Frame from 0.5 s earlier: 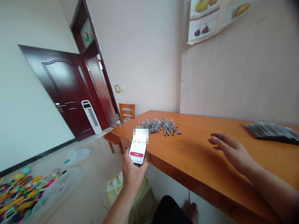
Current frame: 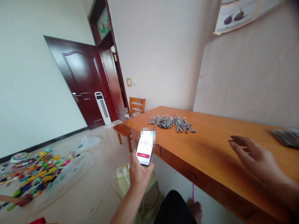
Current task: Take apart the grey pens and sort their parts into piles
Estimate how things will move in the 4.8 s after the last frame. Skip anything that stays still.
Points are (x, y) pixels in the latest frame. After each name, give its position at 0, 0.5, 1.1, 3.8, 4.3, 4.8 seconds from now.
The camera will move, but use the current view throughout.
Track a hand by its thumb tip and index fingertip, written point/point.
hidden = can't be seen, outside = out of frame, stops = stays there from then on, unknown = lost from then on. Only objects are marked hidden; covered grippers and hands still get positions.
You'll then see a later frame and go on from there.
smartphone: (145, 148) (147, 151) (148, 157) (148, 172) stops
left hand: (149, 160)/(136, 149) (150, 165)/(136, 152) (150, 171)/(138, 158) (150, 181)/(143, 176) stops
right hand: (233, 146)/(231, 139) (193, 172)/(184, 162) (165, 196)/(151, 186) unknown

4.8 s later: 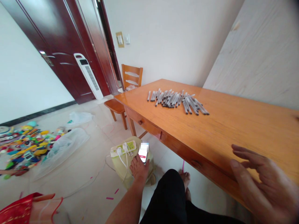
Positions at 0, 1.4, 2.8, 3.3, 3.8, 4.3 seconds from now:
left hand: (146, 160)/(138, 156) (184, 133)/(181, 129) (186, 134)/(182, 133) (208, 102)/(202, 103) (202, 104)/(196, 103) (204, 104)/(197, 106)
right hand: (236, 168)/(237, 154) outside (280, 159)/(282, 166) (267, 129)/(264, 134) (267, 133)/(264, 138) (267, 134)/(262, 137)

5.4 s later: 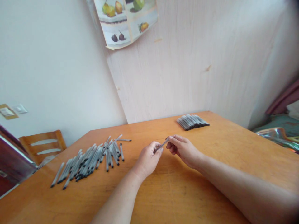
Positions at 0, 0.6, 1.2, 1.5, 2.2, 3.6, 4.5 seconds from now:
grey pen barrel: (161, 146) (165, 145) (165, 147) (163, 148) (150, 144) stops
clear pen cap: (168, 140) (171, 140) (170, 141) (177, 131) hidden hidden hidden
left hand: (162, 150)/(163, 148) (166, 149)/(167, 153) (164, 148)/(166, 153) (162, 149)/(165, 155) (150, 143)/(156, 145) (152, 143)/(152, 141) (153, 141)/(152, 143)
right hand: (170, 137)/(170, 143) (171, 135)/(173, 143) (170, 135)/(172, 144) (179, 128)/(178, 135) (176, 142)/(176, 142) (161, 152)/(164, 160) (162, 153)/(164, 154)

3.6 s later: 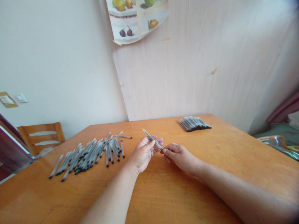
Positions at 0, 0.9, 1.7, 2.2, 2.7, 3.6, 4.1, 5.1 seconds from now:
grey pen barrel: (153, 139) (152, 141) (152, 141) (152, 141) (152, 141) (152, 143) (147, 143) (146, 142)
black pen tip: (163, 149) (163, 149) (163, 149) (164, 150) (163, 150) (163, 150) (164, 151) (175, 143)
left hand: (155, 141)/(155, 139) (155, 140)/(154, 141) (157, 141)/(155, 142) (157, 141)/(155, 143) (157, 141)/(154, 143) (157, 141)/(154, 144) (152, 140)/(150, 144) (150, 140)/(149, 143)
right hand: (163, 151)/(166, 159) (164, 152)/(165, 153) (165, 151)/(166, 155) (164, 153)/(166, 155) (165, 152)/(165, 155) (166, 151)/(165, 155) (168, 154)/(167, 154) (181, 142)/(181, 144)

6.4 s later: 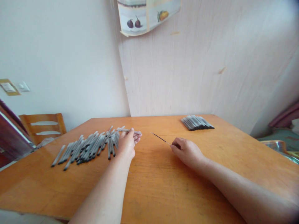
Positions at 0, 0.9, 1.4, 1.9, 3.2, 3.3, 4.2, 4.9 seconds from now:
grey pen barrel: (129, 131) (148, 139) (149, 142) (147, 145) stops
thin ink refill: (160, 138) (173, 138) stops
grey pen: hidden hidden hidden hidden hidden hidden (161, 132) (165, 143)
clear pen cap: hidden hidden hidden hidden hidden hidden (162, 119) (159, 128)
left hand: (135, 129)/(135, 131) (151, 143)/(147, 145) (154, 144)/(148, 145) (137, 136)/(135, 135) (117, 132)/(115, 132) (117, 132)/(115, 131) (162, 131)/(163, 130) (155, 127)/(159, 126)
right hand: (174, 147)/(175, 149) (183, 136)/(184, 141) (181, 137)/(183, 142) (181, 137)/(183, 142) (179, 137)/(181, 143) (179, 137)/(181, 143) (177, 135)/(175, 141) (169, 146)/(164, 154)

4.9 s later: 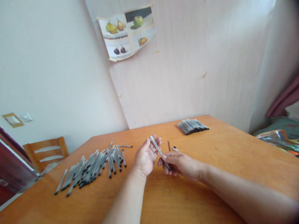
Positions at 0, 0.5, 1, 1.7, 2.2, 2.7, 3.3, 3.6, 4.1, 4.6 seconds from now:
grey pen: (160, 153) (159, 151) (158, 151) (159, 150) (158, 153) (163, 147) (164, 146) (163, 145) (155, 144) (154, 144)
clear pen cap: (153, 140) (149, 140) (147, 142) (146, 139) (134, 141) hidden hidden hidden hidden hidden
left hand: (149, 139)/(154, 137) (149, 140)/(149, 140) (146, 141)/(147, 141) (149, 140)/(148, 138) (135, 139)/(134, 140) (143, 153)/(141, 153) (139, 151)/(138, 152) (147, 141)/(148, 144) (155, 144)/(157, 144) (153, 142)/(155, 143)
right hand: (164, 156)/(160, 165) (163, 155)/(164, 165) (163, 156)/(166, 162) (165, 153)/(163, 161) (162, 159)/(162, 166) (167, 153)/(168, 156) (167, 151)/(169, 155) (167, 149)/(165, 153) (167, 148)/(165, 155) (166, 151)/(166, 157)

